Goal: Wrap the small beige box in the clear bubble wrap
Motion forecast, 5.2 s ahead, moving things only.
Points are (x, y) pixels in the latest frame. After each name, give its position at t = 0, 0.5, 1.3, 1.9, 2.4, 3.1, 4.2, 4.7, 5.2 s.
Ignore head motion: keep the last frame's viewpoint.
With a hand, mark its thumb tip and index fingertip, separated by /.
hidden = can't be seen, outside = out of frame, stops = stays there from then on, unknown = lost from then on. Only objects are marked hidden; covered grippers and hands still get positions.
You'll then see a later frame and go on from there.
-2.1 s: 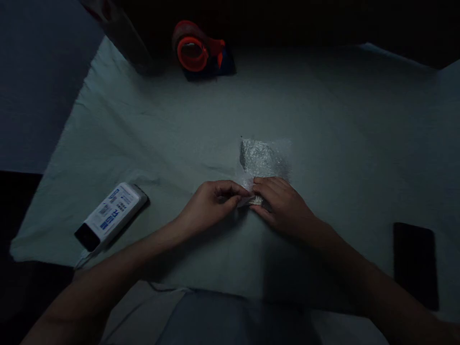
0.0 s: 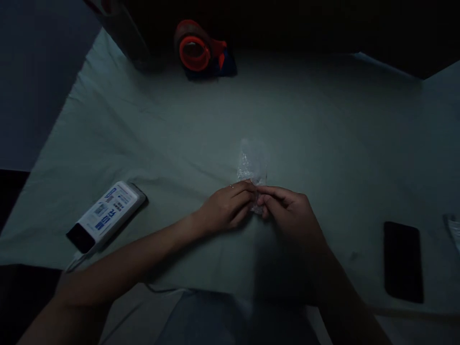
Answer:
small beige box: (255, 199) (251, 192) (252, 196) (251, 196) (251, 194) (248, 178) (254, 189) (253, 190) (250, 195)
clear bubble wrap sheet: (253, 176) (253, 173) (252, 173) (251, 174) (249, 173) (247, 166) (252, 185) (253, 189) (250, 194)
left hand: (252, 205)/(259, 204) (250, 199)/(259, 176) (250, 171)/(255, 168) (247, 168)/(244, 172) (247, 188)/(255, 180) (250, 189)/(252, 167) (246, 169)/(247, 171) (252, 200)/(256, 173) (251, 202)/(258, 185)
right hand: (264, 196)/(255, 190) (258, 197)/(254, 190) (255, 209)/(251, 189) (255, 206)/(251, 188) (261, 200)/(250, 185) (255, 173)/(247, 165) (256, 193)/(259, 181) (266, 184)/(269, 166) (263, 203)/(252, 197)

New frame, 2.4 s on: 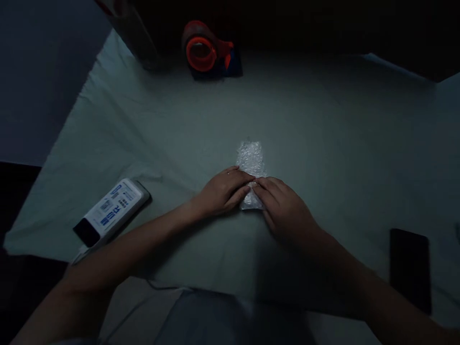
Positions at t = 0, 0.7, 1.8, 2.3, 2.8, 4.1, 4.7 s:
small beige box: (252, 196) (250, 179) (256, 191) (255, 191) (252, 196) (249, 215) (261, 211)
clear bubble wrap sheet: (252, 174) (249, 167) (254, 187) (255, 190) (252, 195) (247, 215) (262, 208)
left hand: (249, 189)/(257, 181) (252, 191)/(255, 169) (249, 171)/(249, 172) (254, 201)/(258, 175) (252, 203)/(260, 186) (249, 230)/(254, 204) (249, 221)/(265, 194)
right hand: (263, 201)/(252, 186) (257, 174)/(250, 166) (258, 195)/(261, 183) (268, 185)/(272, 168) (265, 205)/(253, 199) (262, 220)/(253, 213) (278, 191)/(273, 193)

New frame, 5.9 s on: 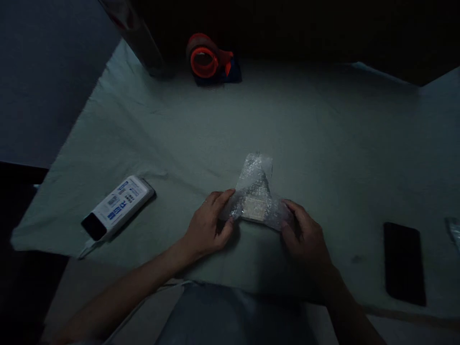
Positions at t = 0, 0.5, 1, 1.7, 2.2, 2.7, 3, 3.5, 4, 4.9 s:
small beige box: (254, 209) (254, 209) (254, 209) (255, 206) (319, 200) (264, 198) (258, 195) stops
clear bubble wrap sheet: (256, 193) (255, 190) (251, 209) (256, 195) (258, 199) (251, 197) (256, 198) (255, 197) (257, 182) (257, 177)
left hand: (230, 217)/(234, 190) (224, 199)/(223, 183) (233, 207)/(241, 204) (253, 262)/(265, 248) (249, 256)/(260, 247) (250, 253)/(261, 244) (248, 253)/(261, 245) (241, 249)/(259, 242) (244, 208)/(246, 208) (236, 173)/(229, 173)
right hand: (283, 220)/(282, 197) (287, 208)/(287, 194) (282, 219)/(272, 210) (262, 215)/(260, 196) (317, 211)/(332, 191) (276, 208)/(271, 203) (267, 205)/(265, 200) (266, 205)/(262, 200) (281, 218)/(278, 222) (262, 206)/(256, 199)

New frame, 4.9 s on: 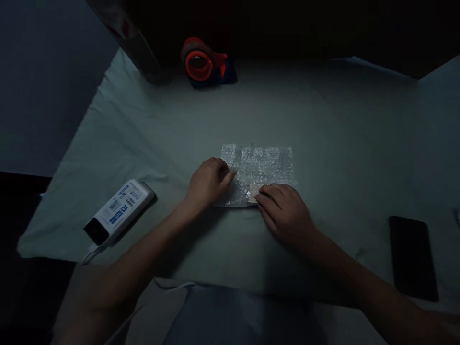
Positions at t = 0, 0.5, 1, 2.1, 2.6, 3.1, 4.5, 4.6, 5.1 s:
clear bubble wrap sheet: (257, 175) (254, 176) (255, 176) (267, 175) (269, 177) (269, 178) (261, 174) stops
left hand: (235, 172)/(228, 173) (235, 170)/(233, 166) (234, 180)/(228, 185) (249, 183)/(243, 165) (254, 205)/(260, 199) (258, 212)/(263, 210) (259, 201)/(266, 190) (259, 201)/(271, 191) (261, 203)/(262, 199)
right hand: (263, 204)/(257, 198) (258, 205)/(248, 191) (260, 206)/(248, 191) (265, 212)/(254, 194) (269, 208)/(259, 193) (286, 205)/(279, 189) (273, 200)/(258, 183) (275, 202)/(269, 173) (279, 175)/(269, 158)

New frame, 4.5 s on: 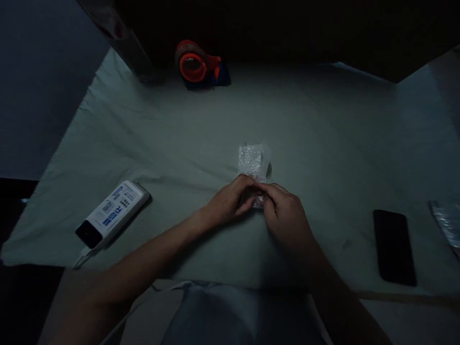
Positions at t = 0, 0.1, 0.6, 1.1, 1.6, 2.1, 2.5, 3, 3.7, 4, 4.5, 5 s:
small beige box: (258, 196) (258, 196) (255, 195) (254, 195) (255, 195) (258, 195) (254, 187) (251, 179) (253, 190) (253, 191) (253, 203) (244, 191)
clear bubble wrap sheet: (254, 173) (254, 174) (254, 176) (252, 177) (251, 177) (252, 175) (251, 172) (249, 170) (250, 183) (251, 187) (253, 200) (244, 188)
left hand: (253, 199)/(260, 188) (253, 199)/(265, 189) (255, 201)/(256, 198) (254, 200)/(255, 197) (255, 200)/(256, 196) (253, 197)/(255, 193) (245, 173)/(251, 170) (247, 159)/(239, 156) (253, 172)/(253, 169) (250, 171)/(253, 179) (255, 215)/(257, 197) (251, 207)/(249, 179)
right hand: (267, 197)/(252, 182) (268, 200)/(262, 172) (272, 174)/(262, 157) (253, 169)/(246, 162) (267, 177)/(259, 178) (259, 205)/(253, 201) (261, 186)/(251, 180) (256, 170)/(250, 171) (254, 197)/(249, 181) (251, 200)/(251, 182) (263, 183)/(260, 166) (260, 206)/(247, 207)

